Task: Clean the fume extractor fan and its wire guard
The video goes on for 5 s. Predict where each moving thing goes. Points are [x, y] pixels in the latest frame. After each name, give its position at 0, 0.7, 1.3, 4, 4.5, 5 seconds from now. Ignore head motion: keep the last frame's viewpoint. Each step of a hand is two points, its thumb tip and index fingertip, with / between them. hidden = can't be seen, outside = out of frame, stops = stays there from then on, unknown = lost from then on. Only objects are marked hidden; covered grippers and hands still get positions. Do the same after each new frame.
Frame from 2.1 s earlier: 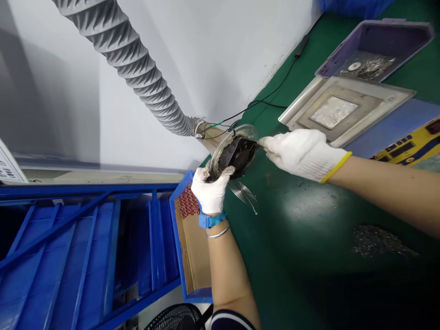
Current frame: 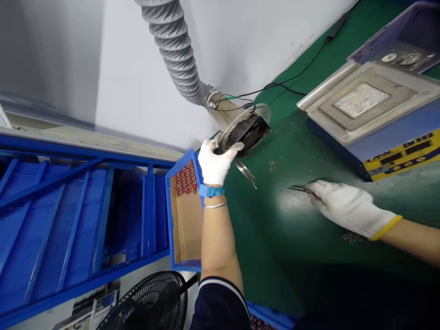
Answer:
black fume extractor fan with clear hood and hose: [244, 131] [250, 136] [258, 139] [196, 134] [178, 187] [191, 164]
round wire fan guard: [245, 172] [262, 151] [264, 144] [213, 155] [200, 205] [205, 173]
flat metal scraper blade: [301, 190] [309, 199] stops
left hand: [242, 144]/[227, 147] [250, 149]/[237, 145] [258, 157]/[243, 149] [203, 163]/[199, 166] [196, 199]/[196, 203] [188, 178]/[185, 184]
right hand: [312, 199]/[305, 199] [270, 152]/[277, 138] [272, 144]/[277, 133] unknown

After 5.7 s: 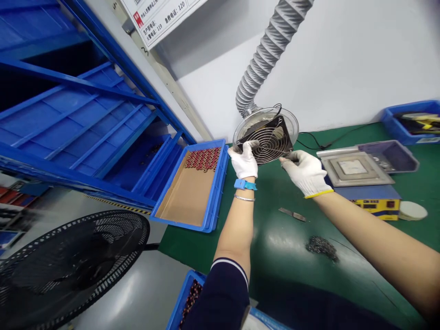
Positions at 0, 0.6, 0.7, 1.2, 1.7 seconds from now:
left hand: [242, 139]/[247, 144] [243, 140]/[251, 144] [243, 140]/[251, 144] [257, 142]/[251, 143] [243, 140]/[253, 141]
right hand: [280, 160]/[284, 162] [287, 151]/[292, 145] [286, 151]/[291, 145] [288, 146]/[292, 148] [366, 257]/[364, 245]

